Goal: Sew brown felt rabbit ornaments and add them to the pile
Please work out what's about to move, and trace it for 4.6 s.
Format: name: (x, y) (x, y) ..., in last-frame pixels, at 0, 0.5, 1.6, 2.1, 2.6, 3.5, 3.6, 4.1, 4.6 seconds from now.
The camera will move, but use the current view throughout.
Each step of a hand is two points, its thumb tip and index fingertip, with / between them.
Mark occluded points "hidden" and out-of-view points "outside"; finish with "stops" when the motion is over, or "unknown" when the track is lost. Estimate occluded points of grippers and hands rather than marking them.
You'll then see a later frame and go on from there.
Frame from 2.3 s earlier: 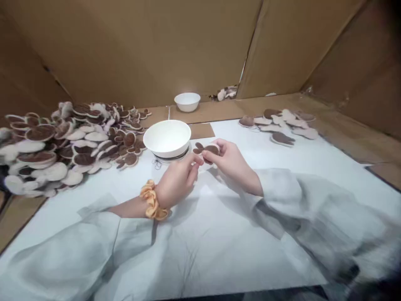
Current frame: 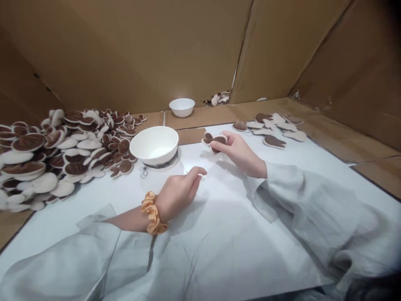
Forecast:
brown felt rabbit ornament: (216, 140) (212, 142) (198, 158) (201, 161) (205, 161) (202, 173) (203, 171) (198, 164) (200, 164)
left hand: (198, 179)/(204, 176) (180, 181)/(186, 165) (195, 160)/(195, 162) (198, 163)/(198, 167) (203, 164)/(201, 170) (202, 174)/(211, 168) (202, 174)/(209, 167) (199, 167)/(196, 157) (200, 169)/(197, 159)
right hand: (212, 142)/(220, 145) (209, 149)/(209, 146) (201, 166)/(200, 161) (206, 153)/(203, 163) (208, 150)/(206, 163) (204, 160)/(202, 172) (204, 158)/(201, 171) (200, 172)/(197, 157) (203, 171)/(200, 156)

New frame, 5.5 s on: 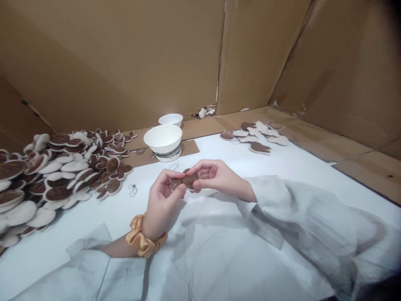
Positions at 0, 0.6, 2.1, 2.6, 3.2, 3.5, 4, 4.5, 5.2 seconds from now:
brown felt rabbit ornament: (186, 180) (189, 180) (190, 186) (189, 188) (190, 187) (184, 186) (175, 181) (176, 172) (179, 178)
left hand: (186, 184)/(183, 179) (187, 186)/(184, 183) (194, 186)/(188, 189) (194, 187)/(188, 188) (192, 188)/(188, 190) (184, 185)/(184, 186) (173, 177)/(176, 178) (175, 178)/(163, 167) (174, 176)/(173, 175)
right hand: (193, 187)/(188, 177) (195, 186)/(191, 178) (195, 184)/(197, 185) (195, 190)/(194, 185) (195, 186)/(199, 188) (190, 186)/(195, 189) (174, 178)/(180, 180) (178, 174)/(183, 166) (178, 173)/(181, 176)

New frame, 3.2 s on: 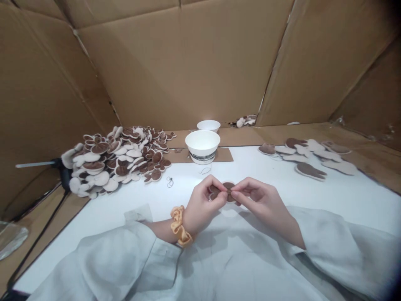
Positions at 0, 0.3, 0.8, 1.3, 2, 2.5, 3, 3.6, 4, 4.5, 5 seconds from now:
brown felt rabbit ornament: (225, 191) (219, 189) (208, 182) (210, 174) (213, 180) (210, 187) (206, 185) (209, 187) (208, 190) (211, 176) (212, 175)
left hand: (227, 193)/(223, 194) (220, 188)/(219, 189) (207, 178)/(209, 180) (210, 179)/(198, 167) (209, 178)/(208, 176) (208, 178)/(207, 176) (208, 173)/(204, 171) (214, 180)/(212, 183) (213, 179)/(209, 188) (210, 176)/(212, 173) (211, 181)/(204, 166)
right hand: (231, 192)/(233, 195) (225, 190)/(229, 194) (209, 179)/(214, 183) (213, 177)/(217, 170) (214, 176)/(215, 179) (215, 180)/(211, 178) (214, 184)/(217, 183) (214, 183)/(213, 181) (215, 187)/(214, 182) (218, 177)/(221, 175) (214, 182)/(221, 176)

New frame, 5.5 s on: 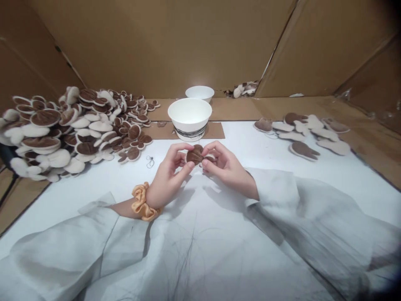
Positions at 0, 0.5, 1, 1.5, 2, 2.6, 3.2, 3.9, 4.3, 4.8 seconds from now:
brown felt rabbit ornament: (198, 156) (198, 158) (199, 160) (200, 163) (199, 167) (199, 158) (197, 156) (196, 163) (195, 163) (194, 155)
left hand: (195, 164)/(192, 149) (196, 162)/(194, 156) (196, 164)/(193, 161) (197, 165)/(196, 158) (194, 163)/(192, 163) (193, 163)/(190, 158) (196, 163)/(194, 145) (199, 168)/(196, 157) (200, 169)/(196, 158) (197, 166)/(192, 148)
right hand: (202, 163)/(206, 157) (201, 164)/(208, 160) (203, 167)/(203, 160) (201, 167)/(207, 164) (200, 169)/(208, 168) (204, 161)/(207, 139) (207, 158)/(210, 148) (204, 164)/(198, 153) (204, 167)/(196, 151) (205, 165)/(197, 144)

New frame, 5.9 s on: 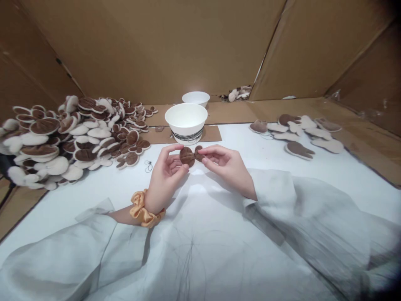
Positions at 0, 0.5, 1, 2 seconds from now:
brown felt rabbit ornament: (190, 156) (181, 147) (82, 116) hidden
left hand: (191, 166)/(184, 148) (185, 160)/(173, 139) (97, 122)/(68, 108) (179, 171)/(183, 169)
right hand: (202, 160)/(199, 155) (205, 156)/(200, 152) (202, 161)/(199, 168) (257, 155)/(252, 147)

